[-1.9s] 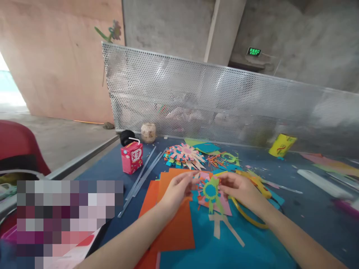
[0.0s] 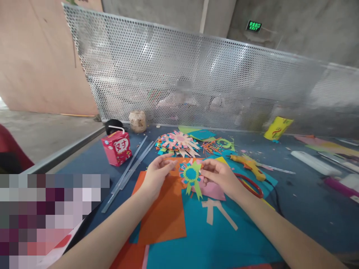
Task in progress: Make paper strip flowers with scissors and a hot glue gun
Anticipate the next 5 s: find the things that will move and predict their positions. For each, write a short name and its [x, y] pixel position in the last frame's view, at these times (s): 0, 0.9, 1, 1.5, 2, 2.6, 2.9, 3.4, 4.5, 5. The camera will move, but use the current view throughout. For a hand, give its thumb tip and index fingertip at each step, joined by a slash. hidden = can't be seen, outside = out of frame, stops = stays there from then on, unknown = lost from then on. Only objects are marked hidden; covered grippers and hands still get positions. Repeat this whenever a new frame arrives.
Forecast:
paper strip flower with blue and green center: [191, 174] [189, 172] [190, 172] [192, 176] [193, 177] [181, 161] [177, 156] [173, 167] [185, 183] [185, 183]
yellow hot glue gun: [248, 164] [248, 164] [248, 164] [248, 164] [248, 164] [248, 164] [248, 164] [246, 161] [244, 160] [241, 145]
left hand: [179, 161]/[174, 156] [187, 166]/[182, 161] [187, 167]/[182, 162] [189, 171]/[185, 162] [194, 175]/[188, 163] [182, 160]/[170, 154] [177, 154]/[165, 147] [176, 165]/[167, 154] [165, 177]/[175, 167] [169, 174]/[167, 164]
right hand: [199, 171]/[199, 167] [201, 171]/[198, 166] [202, 171]/[200, 165] [199, 175]/[198, 170] [198, 178]/[200, 171] [209, 173]/[207, 173] [226, 158]/[223, 160] [242, 162]/[256, 164] [243, 159]/[249, 162] [240, 150]/[246, 158]

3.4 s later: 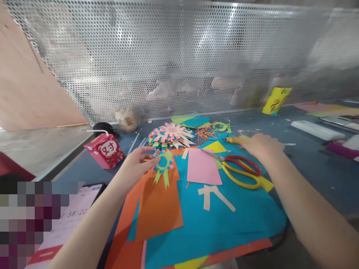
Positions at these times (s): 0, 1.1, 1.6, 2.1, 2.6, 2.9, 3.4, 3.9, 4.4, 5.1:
paper strip flower with blue and green center: [163, 161] [179, 175] stops
yellow hot glue gun: [242, 140] [241, 140] [235, 125] [224, 129] [210, 135] [202, 141] [203, 141] [210, 133] [208, 134] [210, 142]
orange paper strip: hidden hidden hidden hidden [167, 164] [172, 176] [164, 228] [168, 213] [172, 200] [170, 168]
left hand: [164, 158]/[156, 148] [158, 172]/[168, 160] [163, 168]/[161, 158] [166, 162]/[159, 154] [167, 155]/[169, 154] [172, 154]/[174, 158] [176, 177]/[165, 182] [157, 230]/[169, 207] [161, 217]/[171, 207] [167, 165]/[166, 158]
right hand: [238, 143]/[253, 142] [239, 139]/[246, 142] [234, 131]/[241, 137] [224, 135]/[234, 141] [211, 145]/[224, 147] [206, 153]/[213, 150] [207, 152]/[216, 151] [212, 143]/[221, 145] [210, 146]/[221, 148] [208, 155]/[222, 150]

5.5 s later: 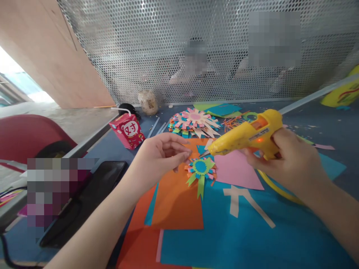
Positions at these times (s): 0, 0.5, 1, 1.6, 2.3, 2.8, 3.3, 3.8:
yellow hot glue gun: [250, 134] [247, 134] [247, 135] [245, 136] [243, 135] [243, 134] [268, 116] [280, 137]
left hand: [192, 153]/[188, 146] [193, 155]/[189, 148] [191, 153]/[187, 147] [191, 155]/[188, 148] [190, 155]/[187, 147] [189, 154]/[185, 147] [190, 159]/[188, 147] [188, 159]/[189, 145]
right hand: [247, 148]/[266, 148] [245, 149]/[262, 146] [245, 149]/[263, 147] [245, 149]/[259, 149] [241, 149]/[260, 148] [240, 149]/[258, 146] [260, 134]/[285, 124] [270, 133]/[286, 133]

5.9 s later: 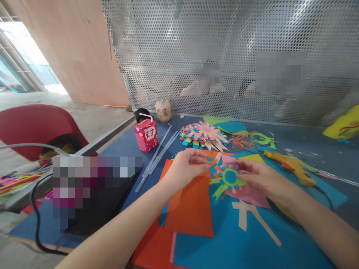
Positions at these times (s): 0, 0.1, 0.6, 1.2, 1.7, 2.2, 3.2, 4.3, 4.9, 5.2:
paper strip flower with blue and green center: [230, 177] [229, 178] [230, 176] [226, 175] [220, 172] [216, 156] [219, 167] [247, 177] stops
orange paper strip: [214, 162] [218, 169] [234, 170] [240, 159] [255, 153] [240, 157] [250, 162] [250, 178] stops
left hand: [210, 167]/[207, 159] [216, 172]/[211, 162] [234, 173]/[222, 158] [221, 176]/[211, 159] [222, 173]/[211, 154] [215, 155]/[209, 149] [216, 171]/[213, 160] [227, 181]/[229, 191] [232, 183]/[232, 193] [231, 183]/[235, 191]
right hand: [233, 172]/[228, 163] [232, 171]/[228, 161] [223, 177]/[216, 174] [235, 165]/[232, 168] [251, 159]/[247, 163] [243, 162]/[236, 167] [252, 166]/[249, 166] [266, 180]/[255, 179] [268, 180]/[254, 182] [263, 181]/[251, 177]

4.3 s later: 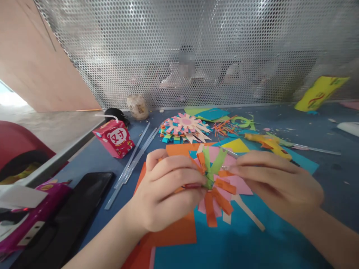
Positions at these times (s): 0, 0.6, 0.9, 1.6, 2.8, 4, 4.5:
paper strip flower with blue and green center: [212, 183] [212, 185] [212, 184] [199, 167] [200, 170] [216, 188] [216, 189]
orange paper strip: [225, 173] [224, 176] [224, 175] [226, 166] [226, 170] [236, 192] [236, 192]
left hand: [198, 186]/[203, 195] [201, 189]/[205, 198] [202, 187]/[206, 196] [202, 165]/[198, 160] [206, 167]/[194, 165] [206, 198]/[219, 215] [206, 198]/[220, 215]
right hand: [243, 172]/[230, 175] [245, 172]/[228, 179] [239, 173]/[226, 173] [218, 177]/[212, 160] [215, 175]/[216, 174] [237, 185]/[229, 185] [237, 183]/[231, 185]

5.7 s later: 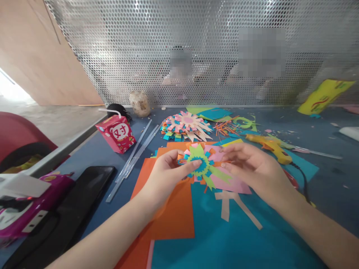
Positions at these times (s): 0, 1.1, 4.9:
left hand: [204, 161]/[194, 159] [201, 160]/[193, 158] [195, 166]/[192, 176]

